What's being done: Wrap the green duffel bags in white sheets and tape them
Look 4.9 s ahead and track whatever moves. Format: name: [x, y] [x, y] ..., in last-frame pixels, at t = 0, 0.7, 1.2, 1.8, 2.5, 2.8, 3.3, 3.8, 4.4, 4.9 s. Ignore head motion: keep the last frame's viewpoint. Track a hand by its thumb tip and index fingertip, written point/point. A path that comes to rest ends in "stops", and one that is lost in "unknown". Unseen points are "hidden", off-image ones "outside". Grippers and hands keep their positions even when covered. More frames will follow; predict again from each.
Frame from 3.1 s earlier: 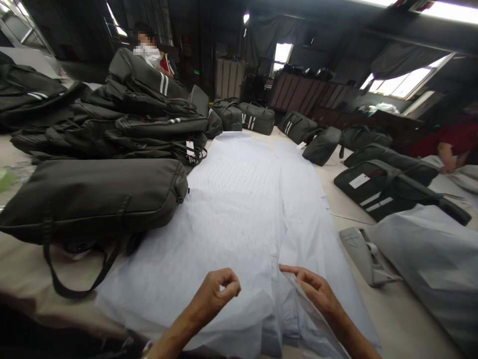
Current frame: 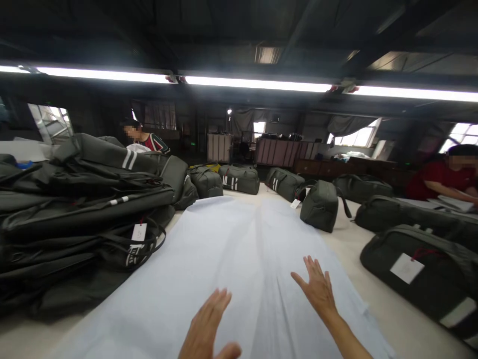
large white wrapping sheet: [213, 274] [219, 277] [197, 278] [211, 273] [212, 272] [212, 273] [210, 273] [209, 270] [212, 270] [215, 267]
left hand: [237, 316]/[229, 286] [243, 279]/[246, 279] [202, 255]/[203, 257] [243, 298]/[240, 270] [243, 282]/[240, 278] [239, 284]/[240, 284] unknown
right hand: [294, 273]/[304, 262] [298, 268]/[301, 271] [237, 270]/[246, 260] [251, 272]/[248, 257] [253, 260]/[254, 255] [249, 257]/[256, 251] [255, 256]/[255, 261] [255, 253]/[255, 239] [253, 252]/[258, 241] [244, 272]/[245, 256]

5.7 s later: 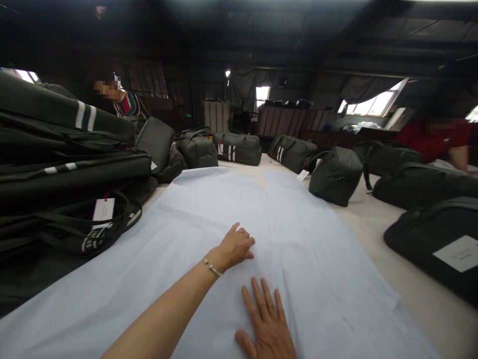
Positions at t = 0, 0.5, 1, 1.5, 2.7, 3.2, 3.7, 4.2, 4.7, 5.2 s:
large white wrapping sheet: [205, 257] [205, 256] [196, 266] stops
piece of clear tape: hidden hidden hidden hidden hidden hidden [394, 345] [257, 243] [257, 242] [262, 258]
left hand: [252, 253]/[254, 245] [243, 238]/[241, 230] [257, 266]/[257, 249] [259, 269]/[251, 246] [261, 268]/[255, 252] [256, 268]/[249, 245] [261, 270]/[249, 246] stops
right hand: [240, 330]/[245, 290] [240, 336]/[245, 291] [239, 337]/[242, 292] [252, 338]/[252, 293] unknown

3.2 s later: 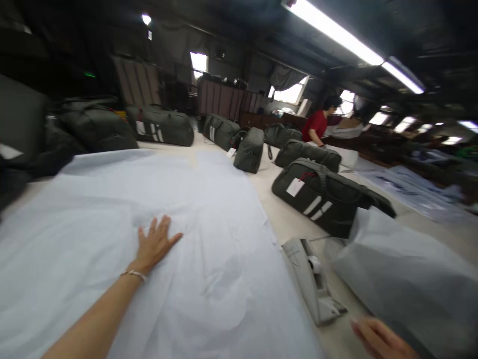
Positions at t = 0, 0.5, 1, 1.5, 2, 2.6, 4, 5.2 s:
piece of clear tape: hidden [241, 241] [182, 215] [178, 214] [185, 225] [187, 218] hidden hidden
piece of clear tape: hidden hidden hidden hidden hidden hidden [337, 301] [257, 249]
left hand: [179, 233]/[174, 219] [183, 234]/[174, 219] [185, 233]/[174, 219] [185, 233]/[173, 219] [185, 232]/[175, 217] [175, 222]/[185, 214] [177, 220]/[181, 222] [174, 228]/[181, 226]

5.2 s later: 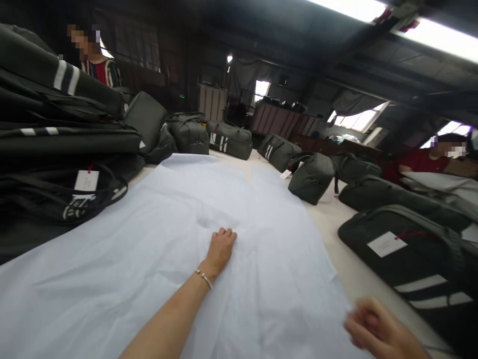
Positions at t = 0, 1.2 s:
piece of clear tape: [346, 321] [249, 222]
right hand: [315, 291]/[328, 296] [247, 219]/[252, 215]

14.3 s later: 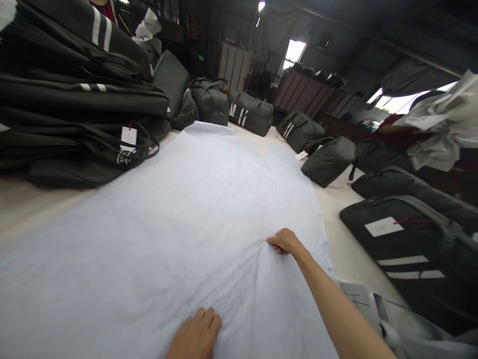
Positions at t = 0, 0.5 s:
right hand: [269, 243]/[274, 245] [317, 266]/[313, 265]

